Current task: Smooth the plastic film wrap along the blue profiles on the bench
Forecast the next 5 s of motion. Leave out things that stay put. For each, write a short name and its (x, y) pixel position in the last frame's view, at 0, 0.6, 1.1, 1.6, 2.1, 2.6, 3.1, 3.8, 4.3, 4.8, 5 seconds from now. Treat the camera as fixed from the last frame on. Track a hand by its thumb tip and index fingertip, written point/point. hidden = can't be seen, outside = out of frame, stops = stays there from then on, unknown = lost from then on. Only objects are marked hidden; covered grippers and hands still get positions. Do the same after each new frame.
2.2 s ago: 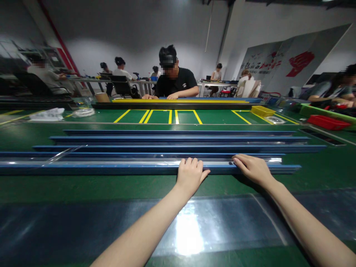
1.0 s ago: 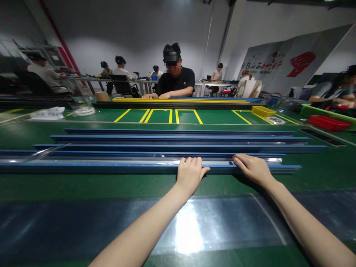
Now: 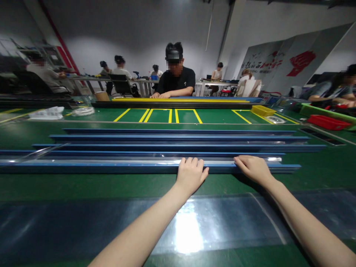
long blue profile with plastic film: (147, 164) (148, 163) (148, 164) (147, 164) (148, 164) (159, 164) (164, 162) (167, 162) stops
left hand: (207, 168)/(201, 168) (207, 168)/(201, 166) (207, 168)/(201, 167) (207, 169)/(201, 167) (206, 168)/(203, 163) (207, 169)/(205, 161) (206, 169)/(201, 161) (207, 170)/(199, 167) (207, 169)/(199, 167) (206, 170)/(198, 164) (206, 170)/(199, 164)
right hand: (234, 159)/(238, 167) (234, 159)/(234, 163) (234, 159)/(232, 161) (218, 167)/(218, 166) (217, 168)/(217, 169) (242, 165)/(241, 167) (242, 166)/(244, 163) (231, 166)/(232, 167) stops

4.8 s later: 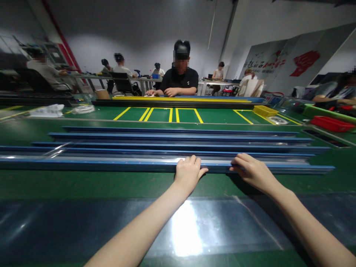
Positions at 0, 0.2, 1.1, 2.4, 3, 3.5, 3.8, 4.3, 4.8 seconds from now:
long blue profile with plastic film: (167, 162) (167, 162) (167, 162) (166, 163) (174, 163) stops
right hand: (233, 167)/(233, 168) (232, 167)/(233, 168) (232, 166)/(234, 168) (233, 166)/(234, 168) (254, 166)/(256, 168) (235, 169)/(239, 167) (227, 169)/(228, 168) stops

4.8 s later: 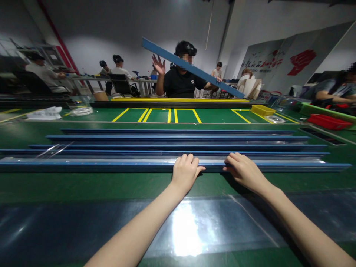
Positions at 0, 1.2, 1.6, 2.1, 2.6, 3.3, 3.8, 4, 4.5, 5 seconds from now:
right hand: (226, 166)/(227, 168) (246, 166)/(248, 165) (230, 167)/(233, 167) (231, 167)/(233, 168) (231, 166)/(233, 167) (231, 167)/(233, 168) (230, 167)/(233, 168) (229, 168)/(229, 165) (229, 169)/(227, 164) (228, 169)/(223, 163)

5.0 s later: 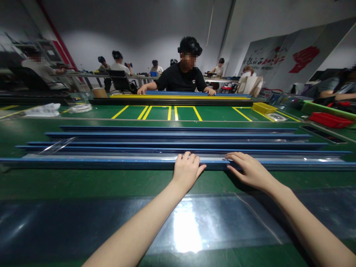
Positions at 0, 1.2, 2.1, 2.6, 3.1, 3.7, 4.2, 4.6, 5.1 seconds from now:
long blue profile with plastic film: (181, 160) (192, 160) stops
right hand: (229, 166)/(224, 161) (248, 164)/(249, 166) (229, 163)/(231, 166) stops

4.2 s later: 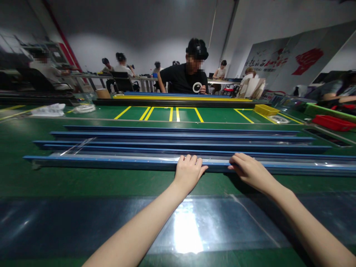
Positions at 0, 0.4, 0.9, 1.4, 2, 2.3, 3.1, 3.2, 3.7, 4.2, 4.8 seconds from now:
long blue profile with plastic film: (193, 162) (193, 161) (193, 162) (193, 162) (193, 162) (193, 162) (193, 161) (193, 161) (196, 163) (203, 163) (203, 162)
right hand: (230, 165)/(232, 168) (230, 165)/(232, 168) (230, 165)/(232, 168) (230, 165)/(232, 168) (231, 165)/(232, 168) (231, 166)/(232, 168) (230, 165)/(232, 168) (230, 165)/(233, 168) (235, 165)/(237, 167) (247, 166)/(249, 168) (229, 169)/(231, 169)

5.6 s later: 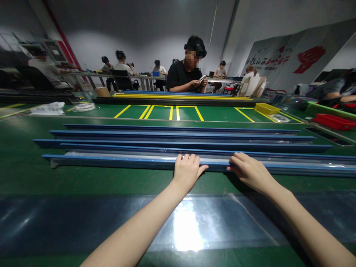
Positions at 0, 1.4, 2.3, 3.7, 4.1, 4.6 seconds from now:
right hand: (230, 167)/(232, 168) (227, 169)/(219, 162) (227, 168)/(219, 161) (227, 168)/(222, 161) (225, 170)/(219, 161) (222, 170)/(218, 164)

